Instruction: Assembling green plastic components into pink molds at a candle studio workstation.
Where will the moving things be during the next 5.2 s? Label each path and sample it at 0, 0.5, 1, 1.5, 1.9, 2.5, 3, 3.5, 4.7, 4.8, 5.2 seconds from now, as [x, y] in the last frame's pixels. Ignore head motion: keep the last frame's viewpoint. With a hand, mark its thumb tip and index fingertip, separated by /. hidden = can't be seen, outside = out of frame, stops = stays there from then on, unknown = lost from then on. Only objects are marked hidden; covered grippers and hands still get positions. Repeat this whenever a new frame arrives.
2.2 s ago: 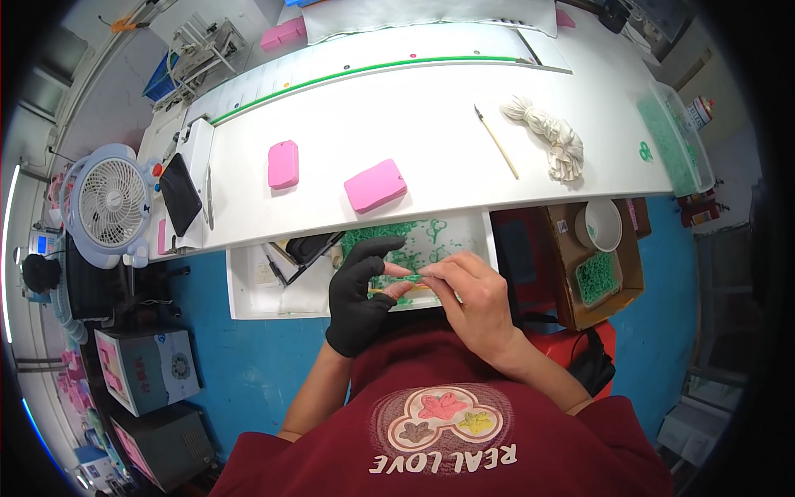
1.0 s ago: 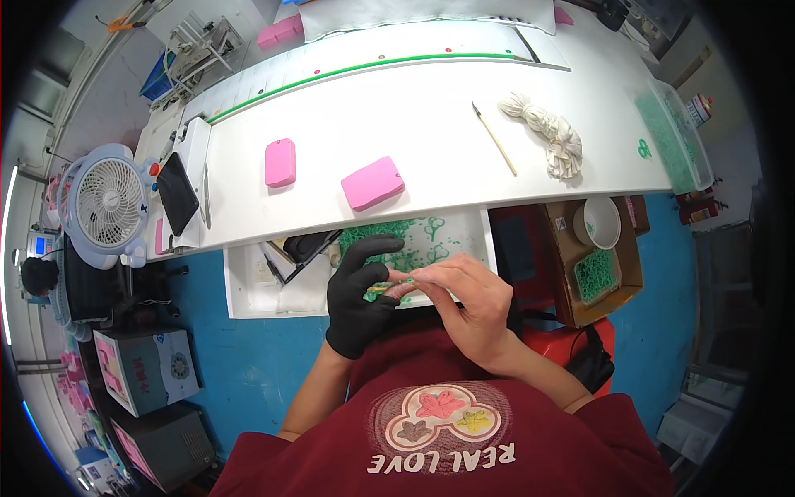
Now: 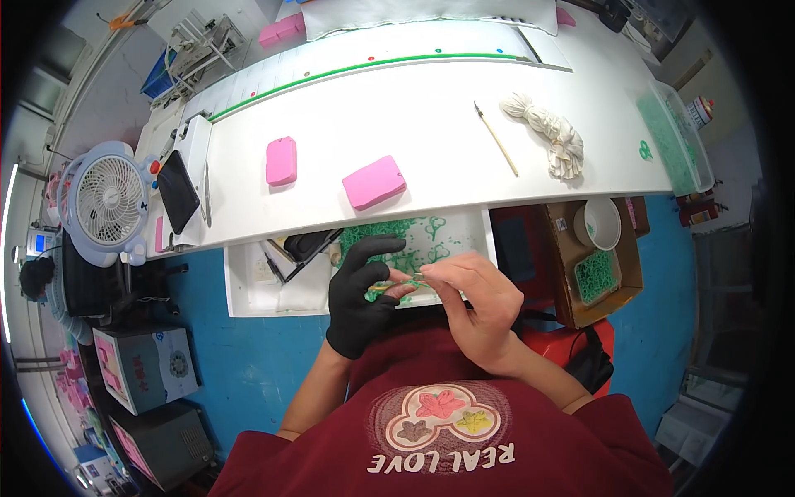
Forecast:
pink silicone mold: [374, 183] [374, 183] [374, 183] [374, 183] [374, 183] [374, 183] [374, 183] [374, 183] [378, 183] [386, 187] [414, 218]
green plastic sprig: [411, 281] [412, 281] [409, 282] [410, 278] [415, 278] [575, 178] [634, 207] outside hidden hidden hidden
thin wooden pick: hidden hidden hidden [454, 269] [532, 255] [594, 241] [627, 233] outside [513, 131] stops
left hand: [410, 289]/[402, 280] [405, 288]/[399, 278] [404, 289]/[398, 277] [404, 283]/[398, 274] [404, 283]/[393, 273] [421, 270]/[399, 255] [397, 271]/[390, 266] [402, 262]/[397, 255] [385, 210]/[365, 162] [392, 214]/[376, 169] [413, 255]/[395, 200]
right hand: [430, 279]/[427, 267] [433, 277]/[432, 266] [429, 282]/[426, 270] [437, 270]/[439, 258] [434, 282]/[439, 275] [592, 195]/[595, 196] [637, 221]/[633, 224] outside [498, 155]/[493, 142] [465, 181]/[458, 175] [441, 203]/[427, 221]

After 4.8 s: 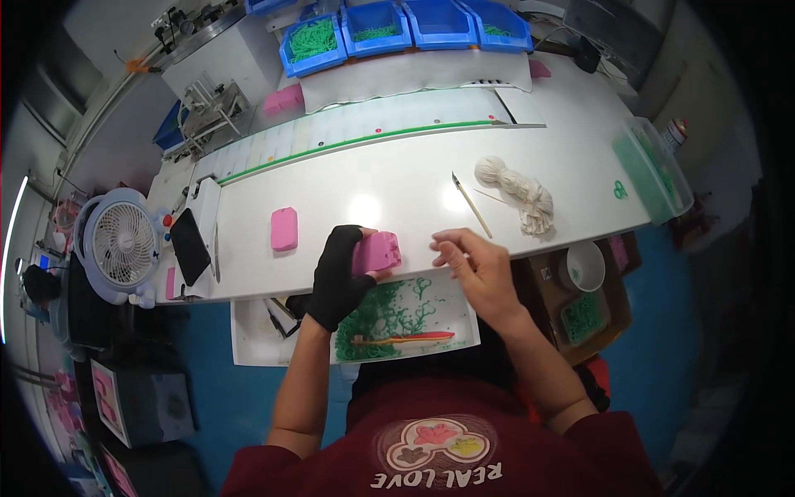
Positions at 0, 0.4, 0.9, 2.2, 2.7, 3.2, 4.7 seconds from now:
pink silicone mold: [376, 252] [399, 279] [406, 282] [420, 302] [368, 118] [332, 125] [251, 144]
left hand: [382, 276]/[368, 236] [400, 311]/[383, 264] [404, 316]/[388, 267] [417, 323]/[433, 268] [377, 140]/[370, 107] [306, 122]/[301, 109] [263, 154]/[245, 142]
right hand: [442, 245]/[438, 240] [423, 265]/[413, 281] [430, 265]/[416, 282] [417, 281]/[418, 273] [495, 247]/[487, 241] [513, 242]/[508, 241] [466, 281]/[461, 283]

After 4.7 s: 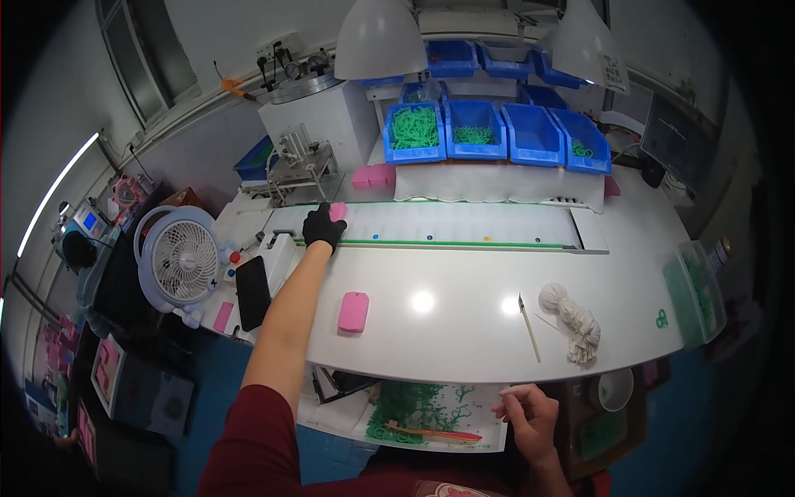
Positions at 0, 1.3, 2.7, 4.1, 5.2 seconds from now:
pink silicone mold: [337, 212] [334, 235] hidden hidden hidden
pink silicone mold: [353, 312] [454, 378] [468, 394] [441, 410] [437, 403]
green plastic sprig: hidden hidden [467, 391] [443, 408] [440, 400]
left hand: [344, 224]/[330, 207] [452, 399]/[456, 360] [463, 415]/[468, 374] [456, 428]/[442, 389] [440, 425]/[450, 373]
right hand: [508, 398]/[503, 398] [466, 371]/[450, 365] [481, 382]/[461, 383] [457, 402]/[453, 405] [450, 404]/[448, 406]

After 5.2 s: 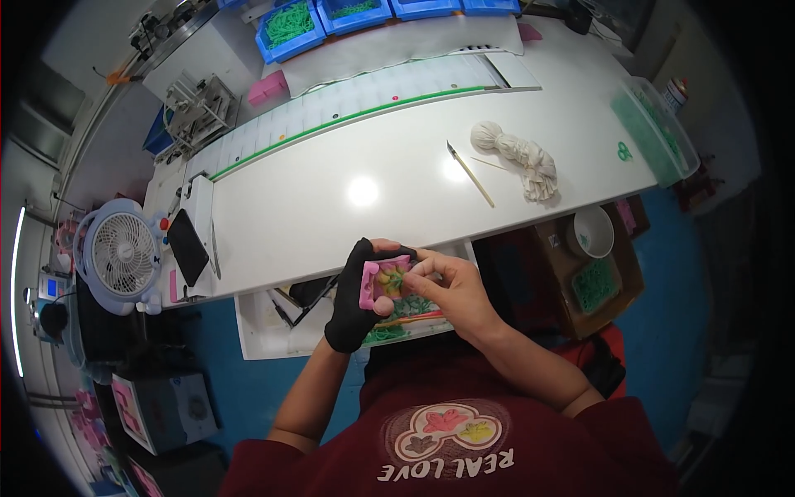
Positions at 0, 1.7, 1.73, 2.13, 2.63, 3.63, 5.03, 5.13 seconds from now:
pink silicone mold: [384, 282] [365, 231] stops
green plastic sprig: [394, 280] [416, 283] [415, 284] [415, 284] [416, 286] stops
thin wooden pick: [487, 163] [487, 163] [487, 163] [487, 163] [487, 163] hidden [439, 289] [439, 289]
left hand: [393, 306]/[394, 247] [409, 294]/[408, 280] [410, 294]/[409, 280] [410, 294]/[407, 280] [408, 296]/[407, 282] [418, 296]/[415, 284] stops
right hand: [407, 281]/[406, 285] [428, 285]/[429, 280] [428, 285]/[430, 280] [428, 286]/[430, 279] [427, 287]/[427, 280] [495, 165]/[495, 161] [434, 290]/[435, 280] [434, 290]/[435, 280]

